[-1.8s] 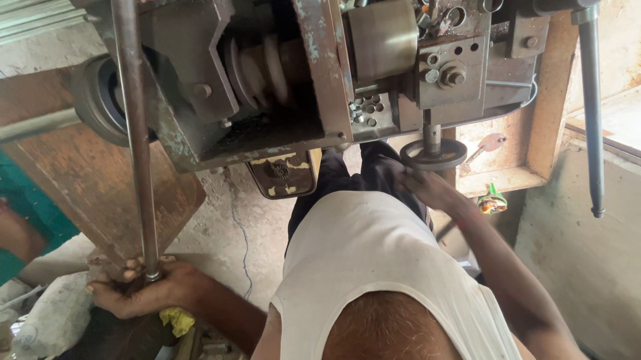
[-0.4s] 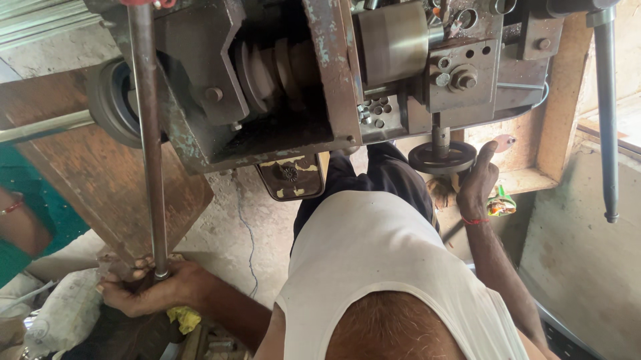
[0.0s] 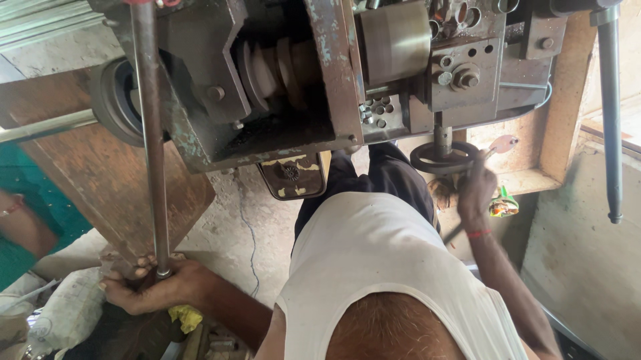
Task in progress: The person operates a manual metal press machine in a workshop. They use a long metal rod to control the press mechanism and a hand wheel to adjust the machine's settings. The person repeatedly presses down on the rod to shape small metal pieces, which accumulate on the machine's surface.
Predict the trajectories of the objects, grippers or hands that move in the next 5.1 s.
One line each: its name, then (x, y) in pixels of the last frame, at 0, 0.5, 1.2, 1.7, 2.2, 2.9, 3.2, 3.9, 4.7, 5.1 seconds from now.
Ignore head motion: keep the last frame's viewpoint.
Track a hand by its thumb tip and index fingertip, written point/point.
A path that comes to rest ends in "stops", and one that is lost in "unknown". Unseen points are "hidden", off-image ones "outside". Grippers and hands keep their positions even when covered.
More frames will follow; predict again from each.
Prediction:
left hand: (137, 281)/(114, 277) (101, 290)/(118, 278) (101, 290)/(121, 283) (134, 266)/(104, 286) (131, 281)/(109, 279) (105, 294)/(109, 275) (129, 286)/(110, 279) (100, 294)/(114, 275) (103, 292)/(119, 275) (115, 296)/(114, 273)
right hand: (475, 151)/(449, 159) (454, 174)/(441, 173) (448, 170)/(444, 159) (484, 151)/(451, 151) (497, 142)/(455, 151) (448, 159)/(444, 154) (419, 166)/(417, 160) (419, 163)/(417, 155) (496, 142)/(454, 152) (452, 158)/(436, 163)

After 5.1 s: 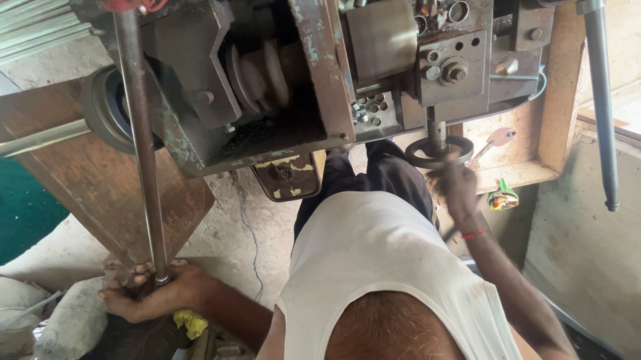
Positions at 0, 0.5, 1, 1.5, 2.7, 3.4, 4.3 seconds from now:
left hand: (118, 302)/(117, 280) (105, 305)/(111, 284) (114, 301)/(115, 278) (151, 260)/(113, 294) (103, 301)/(117, 286) (119, 303)/(97, 290) (108, 302)/(121, 282)
right hand: (451, 156)/(435, 162) (431, 178)/(425, 175) (415, 169)/(414, 159) (439, 162)/(422, 168) (445, 176)/(442, 170) (429, 178)/(424, 171) (495, 138)/(454, 144)

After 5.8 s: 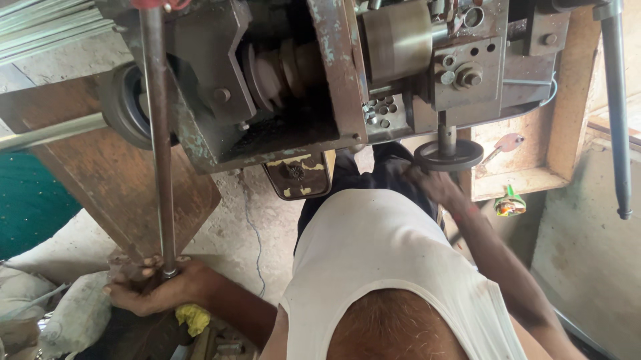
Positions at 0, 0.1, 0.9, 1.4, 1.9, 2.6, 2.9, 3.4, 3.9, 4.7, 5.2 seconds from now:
left hand: (110, 291)/(122, 275) (107, 289)/(124, 276) (115, 296)/(124, 278) (112, 292)/(125, 275) (111, 298)/(123, 282) (119, 290)/(120, 281) (121, 292)/(125, 281) (110, 296)/(129, 283) (115, 296)/(124, 278) (155, 267)/(126, 291) (109, 300)/(130, 287)
right hand: (431, 176)/(432, 165) (436, 178)/(435, 168) (498, 143)/(459, 151) (461, 157)/(445, 159) (442, 178)/(434, 177) (450, 172)/(444, 166) (438, 167)/(424, 172) (497, 148)/(458, 154) (456, 163)/(441, 166) (439, 167)/(439, 153) (439, 160)/(438, 150)

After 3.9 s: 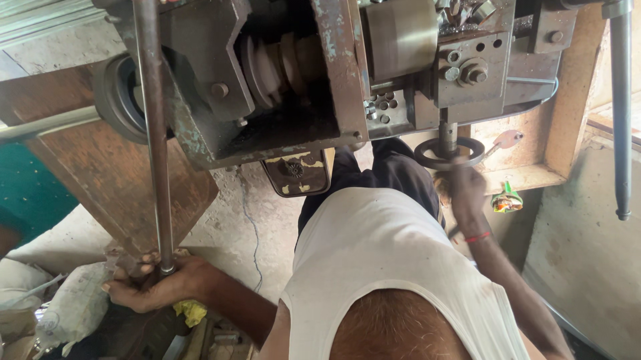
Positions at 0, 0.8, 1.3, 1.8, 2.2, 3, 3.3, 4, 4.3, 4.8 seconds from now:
left hand: (108, 290)/(119, 271) (151, 261)/(120, 285) (103, 294)/(125, 281) (104, 292)/(119, 274) (112, 293)/(122, 272) (155, 251)/(109, 286) (153, 257)/(115, 287) (109, 294)/(118, 273) (107, 293)/(120, 275) (111, 293)/(114, 272)
right hand: (458, 159)/(442, 161) (440, 163)/(440, 149) (440, 156)/(440, 146) (504, 145)/(468, 156) (510, 140)/(465, 156) (450, 171)/(439, 168) (442, 163)/(440, 154) (440, 169)/(428, 174) (498, 146)/(457, 158) (503, 141)/(463, 161)

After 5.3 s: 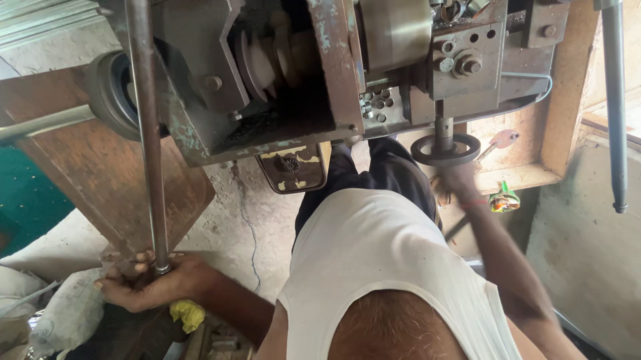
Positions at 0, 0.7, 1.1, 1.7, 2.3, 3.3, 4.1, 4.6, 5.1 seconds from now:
left hand: (119, 281)/(105, 272) (126, 276)/(105, 280) (112, 291)/(110, 270) (145, 249)/(98, 283) (137, 257)/(99, 286) (130, 269)/(111, 281) (99, 291)/(110, 272) (134, 259)/(101, 286) (141, 254)/(100, 283)
right hand: (438, 149)/(436, 147) (418, 163)/(414, 153) (424, 164)/(422, 158) (503, 139)/(460, 154) (442, 156)/(428, 165) (420, 167)/(416, 156) (494, 143)/(457, 150) (500, 141)/(461, 165) (426, 161)/(420, 166)

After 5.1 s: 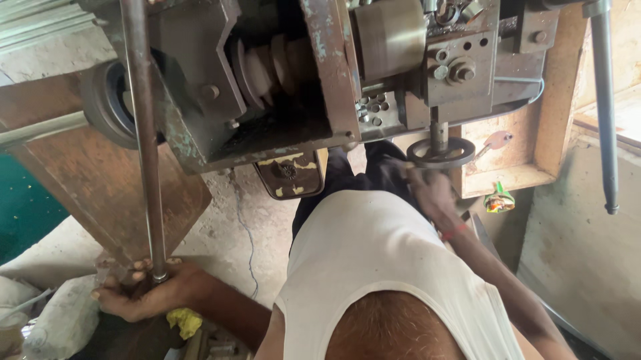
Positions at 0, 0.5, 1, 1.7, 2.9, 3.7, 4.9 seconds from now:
left hand: (139, 260)/(98, 290) (135, 268)/(98, 294) (137, 267)/(97, 296) (113, 293)/(111, 281) (140, 267)/(100, 296) (135, 269)/(101, 296) (130, 289)/(105, 286)
right hand: (424, 160)/(418, 165) (420, 168)/(414, 164) (430, 173)/(424, 174) (495, 140)/(456, 143) (425, 172)/(415, 176) (422, 164)/(422, 158) (425, 161)/(424, 160)

